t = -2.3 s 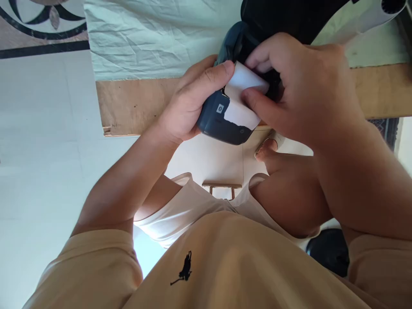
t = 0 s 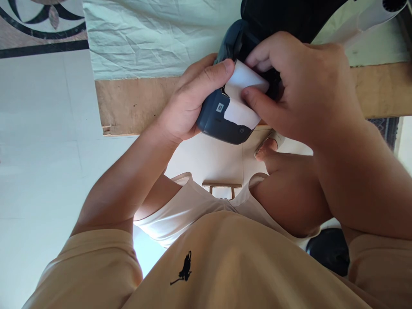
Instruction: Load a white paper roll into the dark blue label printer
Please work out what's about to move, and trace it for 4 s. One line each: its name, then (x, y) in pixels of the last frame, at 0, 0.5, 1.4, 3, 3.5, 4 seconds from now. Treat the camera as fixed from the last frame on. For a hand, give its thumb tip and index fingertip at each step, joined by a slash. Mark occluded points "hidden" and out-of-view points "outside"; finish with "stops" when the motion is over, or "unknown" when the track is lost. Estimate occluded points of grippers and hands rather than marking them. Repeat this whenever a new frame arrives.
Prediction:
thick white paper roll: (248, 86) (248, 86) (248, 87) hidden (365, 47) (320, 62)

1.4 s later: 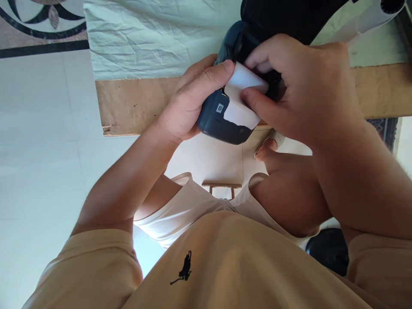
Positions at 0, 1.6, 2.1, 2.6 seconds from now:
thick white paper roll: (248, 88) hidden (364, 49) (320, 63)

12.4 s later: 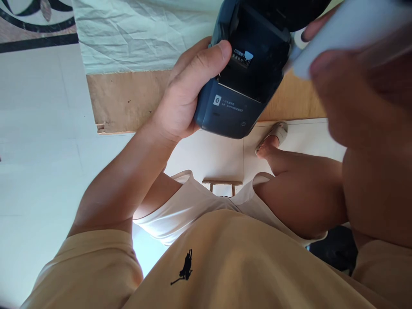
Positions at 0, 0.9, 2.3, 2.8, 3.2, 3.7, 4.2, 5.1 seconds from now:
thin white paper roll: hidden (280, 50) (262, 77) stops

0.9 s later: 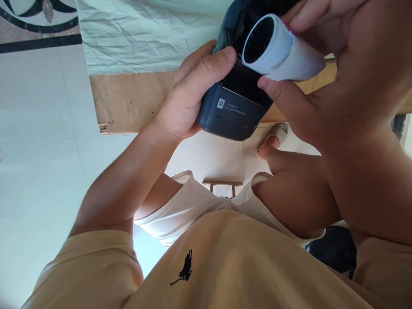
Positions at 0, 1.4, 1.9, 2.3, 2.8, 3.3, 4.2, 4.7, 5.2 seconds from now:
thin white paper roll: (283, 52) (265, 78) (265, 79) (264, 80) (265, 80) (265, 81) (266, 78) (278, 57) (267, 69)
left hand: (233, 46)/(239, 67) (233, 55)/(233, 77) (234, 57)/(232, 78) (234, 54)/(232, 78) (235, 54)/(234, 77) (234, 52)/(233, 75) (234, 53)/(229, 79) (231, 49)/(236, 72) (232, 52)/(232, 77)
right hand: (284, 74)/(285, 32) (273, 93)/(266, 66) (265, 99)/(262, 70) (271, 98)/(265, 70) (267, 100)/(266, 69) (271, 101)/(267, 71) (266, 101)/(267, 69) (292, 66)/(276, 50) (273, 93)/(272, 65)

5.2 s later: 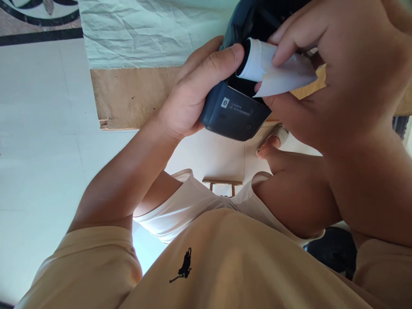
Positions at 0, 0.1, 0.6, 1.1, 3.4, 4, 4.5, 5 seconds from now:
thin white paper roll: (274, 65) (274, 64) (263, 65) (255, 74) hidden hidden hidden hidden
right hand: (279, 90)/(279, 62) (285, 83)/(280, 60) (275, 88)/(261, 68) (263, 113)/(251, 93) unknown

